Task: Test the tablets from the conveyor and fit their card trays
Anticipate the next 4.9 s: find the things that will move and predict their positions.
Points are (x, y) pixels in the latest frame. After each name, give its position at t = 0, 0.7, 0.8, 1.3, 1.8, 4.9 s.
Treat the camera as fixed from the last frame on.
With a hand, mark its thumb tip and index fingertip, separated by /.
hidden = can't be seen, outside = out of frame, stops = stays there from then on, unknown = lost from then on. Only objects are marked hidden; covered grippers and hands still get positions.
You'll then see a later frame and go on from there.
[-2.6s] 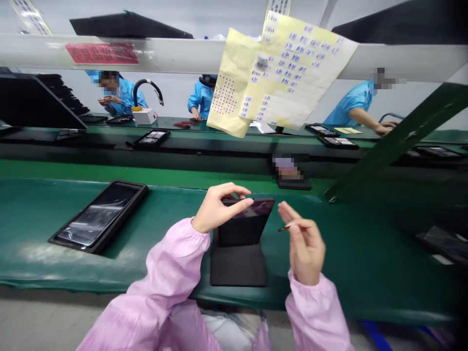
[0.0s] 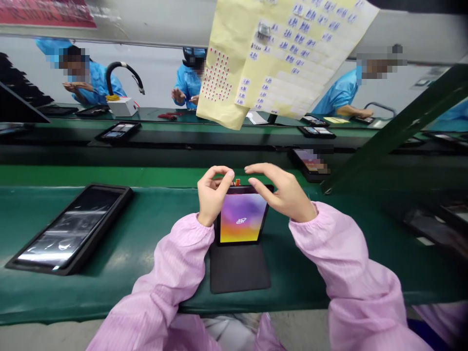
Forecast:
black tablet: (241, 215) (241, 209) (241, 209) (240, 210) (240, 209) (188, 161)
small card with orange tab: (238, 182) (232, 172) (232, 172) (232, 172) (231, 171) (130, 168)
left hand: (233, 171)/(231, 174) (227, 164)/(224, 166) (227, 163)/(225, 166) (222, 162)/(243, 176) (225, 169)/(236, 179) (132, 179)/(157, 165)
right hand: (253, 185)/(247, 175) (221, 246)/(231, 217) (221, 251)/(230, 222) (226, 252)/(232, 227) (220, 232)/(230, 206) (172, 200)/(194, 159)

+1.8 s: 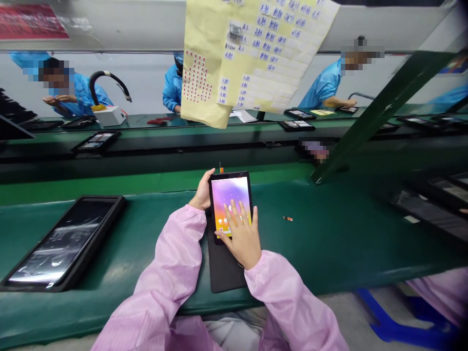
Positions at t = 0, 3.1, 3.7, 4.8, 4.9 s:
black tablet: (232, 206) (128, 152) (194, 191) (228, 201) (231, 203)
small card with orange tab: (222, 170) (117, 174) (201, 154) (229, 173) (232, 166)
left hand: (216, 169)/(228, 177) (119, 185)/(144, 169) (184, 156)/(195, 163) (215, 168)/(216, 179) (214, 167)/(216, 180)
right hand: (216, 231)/(224, 204) (160, 202)/(179, 160) (219, 160)/(214, 149) (230, 170)/(232, 173) (235, 159)/(239, 162)

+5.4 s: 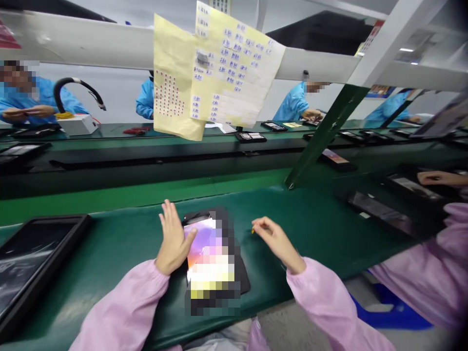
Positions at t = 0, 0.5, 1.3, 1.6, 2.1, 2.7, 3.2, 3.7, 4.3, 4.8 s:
black tablet: (209, 255) (233, 205) (122, 195) stops
black foam tray: (218, 259) (219, 219) (137, 198) stops
small card with orange tab: (253, 230) (233, 230) (202, 254) (166, 261) (182, 244) (149, 253) (187, 241) (221, 231) (239, 219) (246, 233)
black tablet: (29, 265) (32, 260) (35, 252) (43, 266) (87, 254) (119, 259) (63, 268) (49, 272) stops
black foam tray: (32, 270) (37, 263) (45, 253) (52, 266) (93, 257) (123, 262) (68, 270) (50, 276) stops
black tablet: hidden hidden hidden hidden hidden (40, 267) outside (185, 260) (221, 256) (223, 257)
black foam tray: hidden hidden hidden hidden outside (26, 278) outside (182, 269) (220, 269) (221, 278)
left hand: (192, 226)/(173, 206) (210, 244)/(192, 214) (37, 234)/outside (35, 254)/(4, 271) (83, 236)/(75, 238) (40, 251)/(5, 263) outside (175, 253)/(174, 237) (207, 227)/(204, 208) (207, 228)/(206, 220)
right hand: (253, 226)/(255, 232) (234, 222)/(233, 224) (204, 251)/(206, 252) (169, 257)/(173, 260) (184, 238)/(186, 242) (148, 248)/(155, 253) (94, 259)/(93, 263) (225, 227)/(226, 228) (241, 216)/(241, 219) (251, 230)/(251, 234)

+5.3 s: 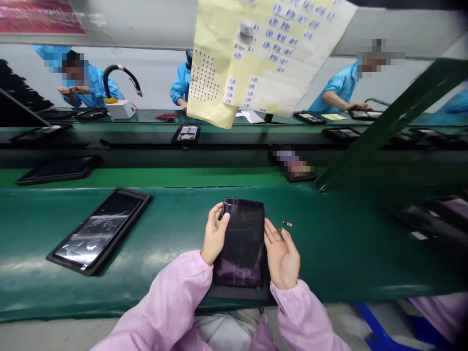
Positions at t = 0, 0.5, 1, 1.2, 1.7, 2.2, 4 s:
small card with orange tab: (279, 230) (286, 193) (253, 191) (249, 198) (251, 208) (251, 207) (225, 200)
black tablet: (241, 244) (246, 227) (245, 230) (248, 234) (249, 238) (247, 236) (236, 238)
black tablet: (60, 169) (60, 169) (60, 169) (60, 169) (60, 169) (60, 169) (112, 168)
black foam tray: (61, 172) (61, 172) (61, 172) (61, 172) (61, 172) (61, 172) (112, 171)
left hand: (227, 214)/(223, 203) (249, 201)/(251, 196) (239, 188)/(237, 191) (241, 192)/(240, 194) (241, 200)/(241, 203) (240, 200)/(240, 203) (131, 156)/(132, 158)
right hand: (283, 229)/(280, 231) (290, 199)/(290, 196) (260, 195)/(254, 196) (254, 200)/(250, 203) (256, 212)/(255, 219) (255, 213)/(256, 221) (276, 229)/(274, 217)

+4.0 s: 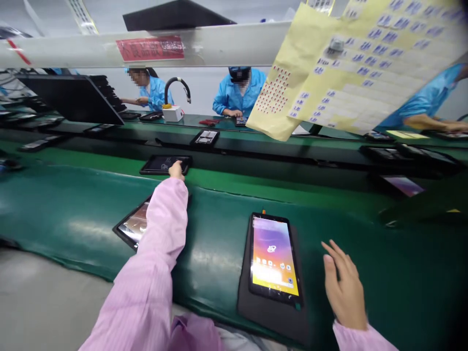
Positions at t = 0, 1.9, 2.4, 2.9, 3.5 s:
black tablet: (167, 164) hidden (146, 216) stops
black foam tray: (166, 167) hidden (145, 218) stops
right hand: (328, 260)/(322, 244) (320, 267)/(310, 257) (254, 244)/(262, 228) (262, 298)/(267, 268) (260, 256)/(267, 236)

